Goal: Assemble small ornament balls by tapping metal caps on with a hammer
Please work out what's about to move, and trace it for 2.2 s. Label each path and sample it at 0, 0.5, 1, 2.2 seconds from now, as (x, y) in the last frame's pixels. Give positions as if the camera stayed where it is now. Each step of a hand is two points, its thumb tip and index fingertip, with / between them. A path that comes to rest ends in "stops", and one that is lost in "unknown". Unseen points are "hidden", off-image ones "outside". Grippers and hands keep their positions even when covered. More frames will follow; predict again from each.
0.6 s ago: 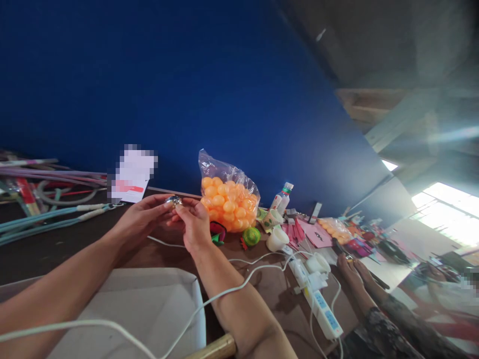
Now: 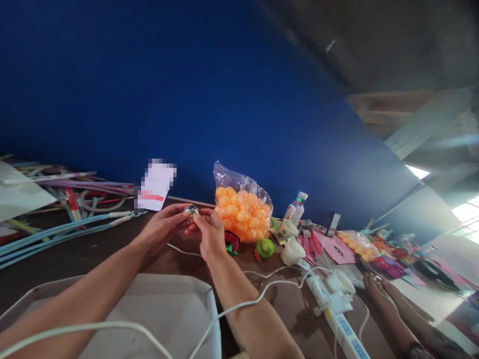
right hand: (194, 212)/(201, 212) (194, 213)/(202, 212) (193, 212)/(199, 212) (190, 221)/(197, 216)

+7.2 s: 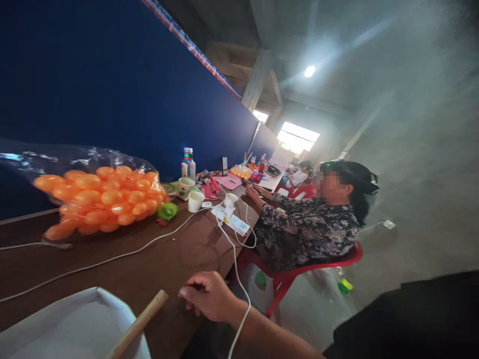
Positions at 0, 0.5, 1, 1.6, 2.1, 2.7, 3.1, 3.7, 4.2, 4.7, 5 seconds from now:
wooden-handled hammer: (138, 325) outside (156, 294) (23, 248) (18, 250) (15, 252) (14, 253) (17, 252) (21, 252) (24, 248) (10, 249)
right hand: (180, 291)/(183, 300) outside outside (36, 262)/(40, 269) (30, 269)/(30, 280) (27, 268)/(28, 281) (30, 270)/(30, 282) (30, 267)/(34, 282) (31, 268)/(32, 283) (32, 265)/(35, 280) (25, 267)/(23, 284)

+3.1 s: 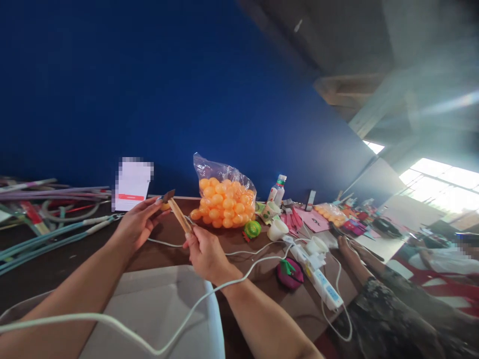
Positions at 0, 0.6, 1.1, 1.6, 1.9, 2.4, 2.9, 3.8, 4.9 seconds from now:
wooden-handled hammer: (182, 219) (183, 220) (183, 221) (185, 218) (182, 217) (184, 218) (182, 220) (185, 217) (157, 294)
right hand: (188, 237)/(186, 244) (189, 235)/(187, 245) (188, 236)/(185, 245) (190, 234)/(186, 244) (189, 235)/(184, 244) (189, 234)/(185, 242) (188, 236)/(184, 243) (190, 234)/(186, 243) (181, 297)/(174, 283)

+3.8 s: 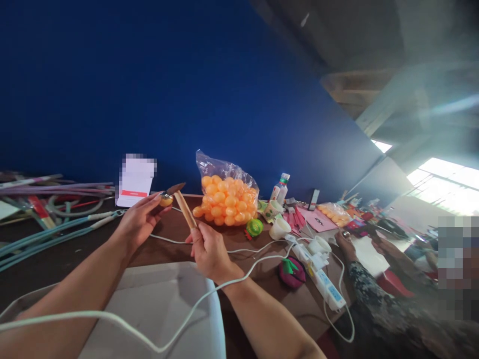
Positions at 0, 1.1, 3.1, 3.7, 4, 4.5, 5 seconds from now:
wooden-handled hammer: (187, 213) (159, 290) (186, 321) stops
magenta pouch with green stem: (292, 273) (292, 273) (289, 271) (223, 224) (195, 212) (191, 220) (207, 230)
right hand: (192, 231)/(188, 240) (183, 293)/(176, 279) (290, 279)/(288, 276) (228, 232)/(228, 229) (197, 225)/(196, 220) (199, 236)/(194, 233) (205, 234)/(205, 234)

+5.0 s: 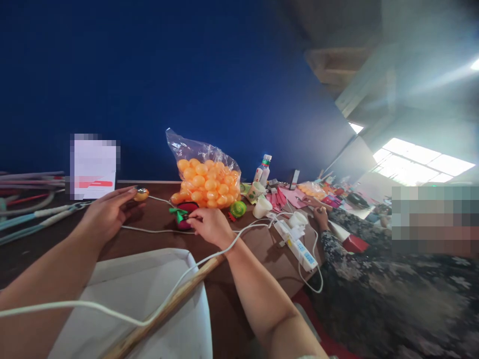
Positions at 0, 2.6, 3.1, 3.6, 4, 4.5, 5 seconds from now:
orange ornament ball with metal cap: (141, 194) (133, 187) (136, 188) (139, 189) (141, 190) (146, 192) (148, 192)
small silver metal cap: hidden (113, 218) (121, 213) (133, 199) (145, 194) (151, 190) (153, 189)
left hand: (136, 193)/(138, 189) (127, 188)/(131, 186) unknown
right hand: (186, 220)/(185, 219) (113, 221)/(117, 215) (116, 213)/(125, 211) (135, 200)/(138, 198) (147, 194)/(149, 195) (153, 193)/(158, 191) (154, 193)/(158, 191)

